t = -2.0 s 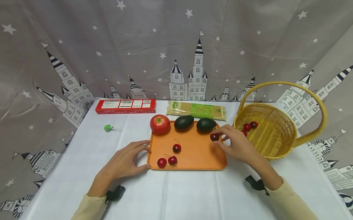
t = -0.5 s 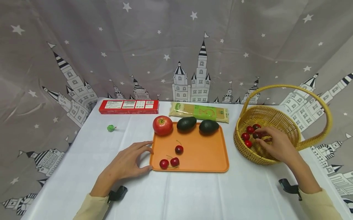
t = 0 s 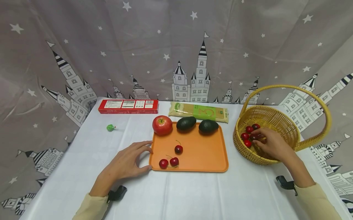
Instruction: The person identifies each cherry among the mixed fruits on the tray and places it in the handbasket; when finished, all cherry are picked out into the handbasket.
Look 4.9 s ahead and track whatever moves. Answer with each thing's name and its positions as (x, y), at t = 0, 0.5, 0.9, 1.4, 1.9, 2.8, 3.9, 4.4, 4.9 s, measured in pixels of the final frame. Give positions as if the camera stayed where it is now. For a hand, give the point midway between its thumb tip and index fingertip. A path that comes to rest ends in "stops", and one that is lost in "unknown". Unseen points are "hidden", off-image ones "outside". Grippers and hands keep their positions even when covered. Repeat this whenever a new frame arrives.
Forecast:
dark red cherry: (179, 149) (179, 149) (179, 149) (179, 149) (179, 149) (179, 149) (183, 150) (190, 147) (204, 143)
right hand: (245, 139) (244, 140) (243, 136) (231, 131) (205, 133) (174, 151) (175, 152) (183, 150) (197, 146)

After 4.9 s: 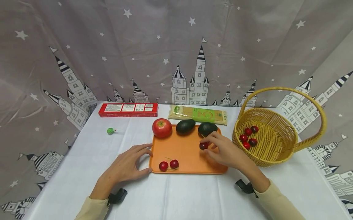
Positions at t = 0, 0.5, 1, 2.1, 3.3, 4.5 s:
dark red cherry: (204, 145) (222, 140) (242, 136) (256, 133) (256, 135) hidden
right hand: (197, 148) (215, 142) (233, 138) (248, 135) (248, 136) (227, 131)

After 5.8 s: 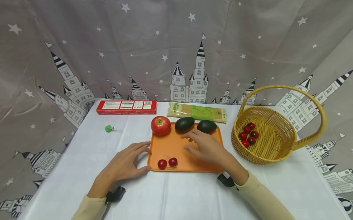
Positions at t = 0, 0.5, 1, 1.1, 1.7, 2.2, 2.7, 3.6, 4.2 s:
red cherry: (173, 162) (173, 162) (173, 162) (173, 162) (173, 160) (184, 148) (200, 138) (233, 130) (247, 128)
right hand: (177, 144) (169, 154) (165, 160) (165, 161) (165, 161) (175, 151) (192, 140) (226, 131) (239, 129)

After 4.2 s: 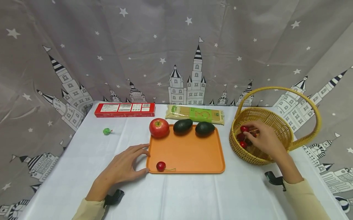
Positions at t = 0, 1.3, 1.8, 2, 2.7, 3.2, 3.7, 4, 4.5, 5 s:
red cherry: (244, 129) (255, 128) stops
right hand: (237, 130) (247, 128) (247, 130) (247, 131) (242, 128) (224, 129) (205, 135) (194, 140) (179, 150) (168, 159)

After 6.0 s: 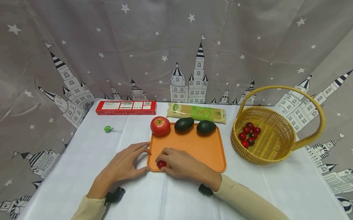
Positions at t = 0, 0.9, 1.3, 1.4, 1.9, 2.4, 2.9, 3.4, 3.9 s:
red cherry: (162, 164) (173, 154) (187, 147) (192, 145) (211, 138) (229, 135) (245, 135) (254, 137) hidden
right hand: (154, 166) (165, 157) (179, 149) (183, 148) (203, 140) (221, 136) (236, 136) (246, 137) unknown

